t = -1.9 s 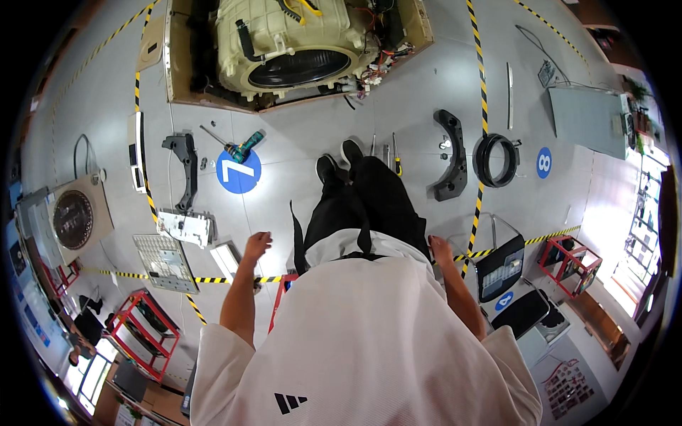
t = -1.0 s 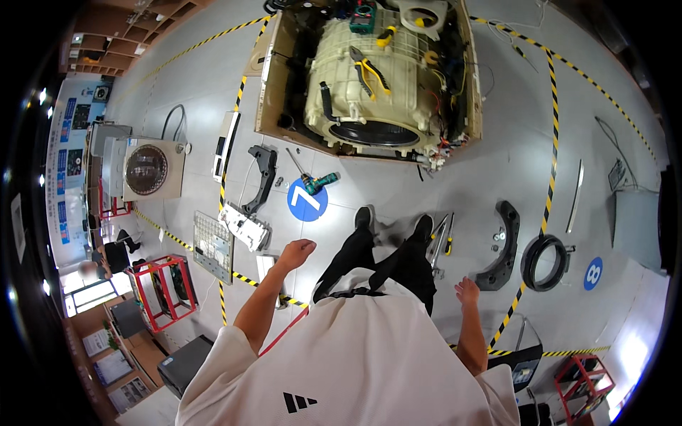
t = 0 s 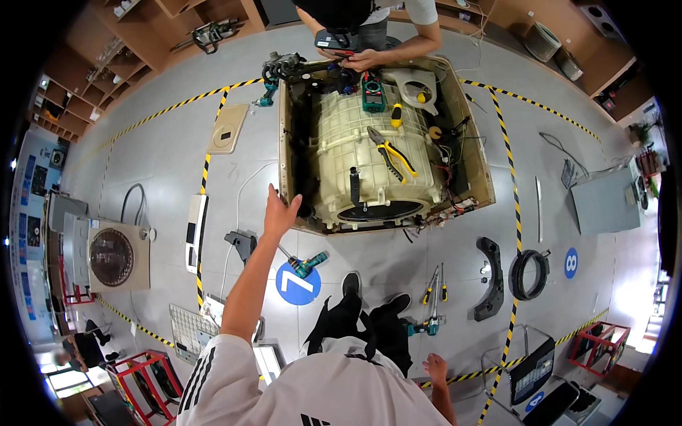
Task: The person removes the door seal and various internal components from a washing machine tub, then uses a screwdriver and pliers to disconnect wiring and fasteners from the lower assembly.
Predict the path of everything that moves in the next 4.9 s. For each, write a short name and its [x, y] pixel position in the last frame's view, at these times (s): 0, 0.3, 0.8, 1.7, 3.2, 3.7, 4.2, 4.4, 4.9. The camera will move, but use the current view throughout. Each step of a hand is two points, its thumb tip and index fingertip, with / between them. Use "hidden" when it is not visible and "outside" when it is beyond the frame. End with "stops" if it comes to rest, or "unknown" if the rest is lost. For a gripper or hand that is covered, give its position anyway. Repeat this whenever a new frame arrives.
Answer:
left hand: [298, 200]/[272, 186] [297, 190]/[277, 181] [289, 185]/[271, 184] stops
right hand: [430, 356]/[427, 356] [429, 364]/[425, 366] [452, 351]/[448, 354] [482, 164]/[484, 170] stops

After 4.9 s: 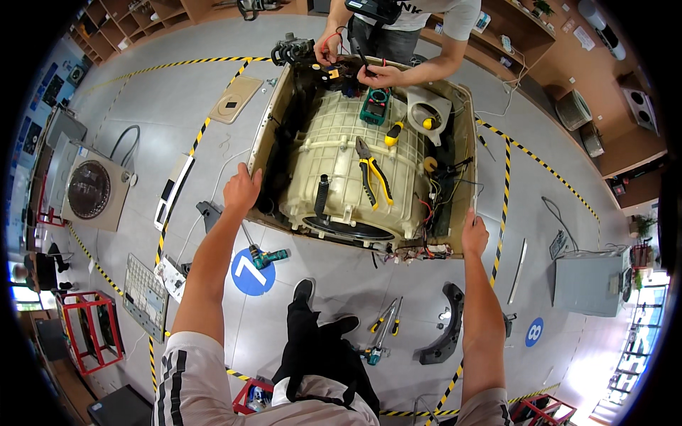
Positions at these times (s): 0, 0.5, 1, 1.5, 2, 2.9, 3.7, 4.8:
left hand: [260, 171]/[245, 174] [259, 171]/[245, 173] [259, 170]/[244, 173] [259, 171]/[244, 172] [258, 171]/[244, 173] [259, 169]/[244, 171] [263, 175]/[244, 170] [309, 246]/[314, 246]
right hand: [471, 209]/[472, 220] [471, 210]/[472, 219] [471, 210]/[472, 218] [471, 209]/[472, 218] [471, 209]/[472, 219] [472, 208]/[474, 219] [478, 208]/[490, 197] unknown

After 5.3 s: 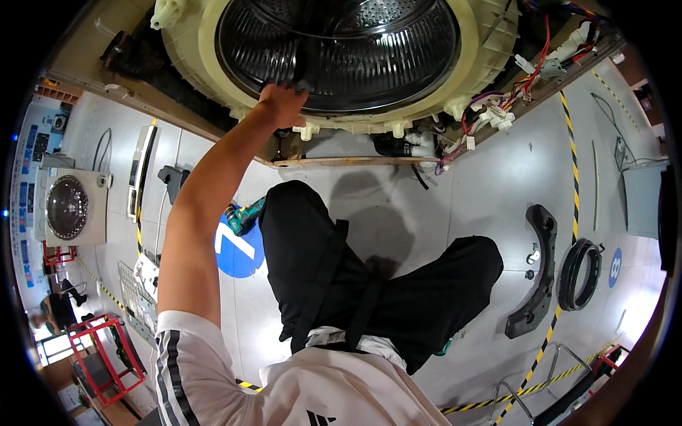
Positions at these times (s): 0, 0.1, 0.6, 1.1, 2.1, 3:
left hand: [302, 122]/[306, 90] [299, 124]/[302, 93] [310, 127]/[310, 96] [312, 64]/[308, 42] outside outside

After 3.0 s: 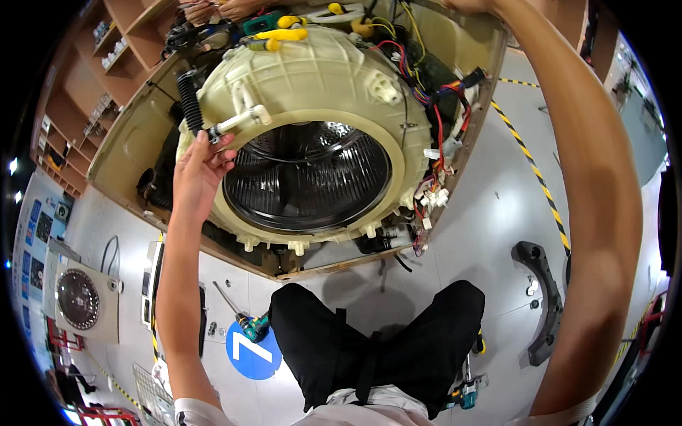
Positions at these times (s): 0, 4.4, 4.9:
left hand: [199, 134]/[219, 133] [303, 234]/[305, 218] [306, 226]/[309, 216]

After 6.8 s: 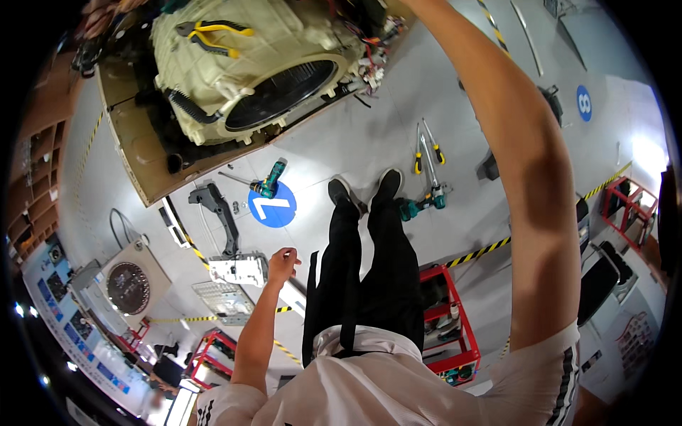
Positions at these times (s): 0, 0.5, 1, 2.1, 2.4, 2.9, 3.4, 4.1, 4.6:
left hand: [295, 251]/[297, 252] [310, 181]/[308, 179] [323, 110]/[312, 102] [343, 102]/[343, 98] [341, 92]/[340, 87] [343, 90]/[340, 85] [338, 87]/[335, 83] [339, 89]/[336, 85] [336, 111]/[337, 107]
right hand: outside [443, 120]/[446, 116] [374, 116]/[375, 110] [364, 113]/[363, 112] [365, 113]/[363, 112] [377, 123]/[378, 118] [431, 183]/[434, 180] [414, 171]/[422, 163] [418, 132]/[419, 127]

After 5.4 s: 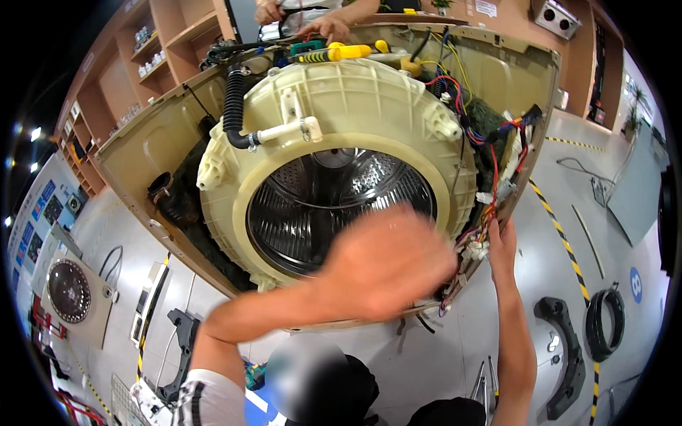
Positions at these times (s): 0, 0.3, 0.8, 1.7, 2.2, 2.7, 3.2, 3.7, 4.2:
yellow and black pliers: [332, 53] [332, 53] [330, 30] [423, 347] [421, 346] [421, 350] [423, 348] [424, 347] [429, 361]
left hand: [429, 267]/[444, 250] [321, 70]/[319, 45] [330, 52]/[333, 31] [399, 366]/[414, 362] [403, 341]/[408, 335] [397, 311]/[403, 299] [409, 300]/[405, 296] stops
right hand: [496, 220]/[495, 212] [492, 219]/[492, 212] [489, 221]/[495, 207] [430, 336]/[409, 351] [421, 353]/[415, 350] [419, 357]/[412, 356] [422, 358]/[415, 355] [423, 357]/[418, 353] [426, 374]/[426, 364]

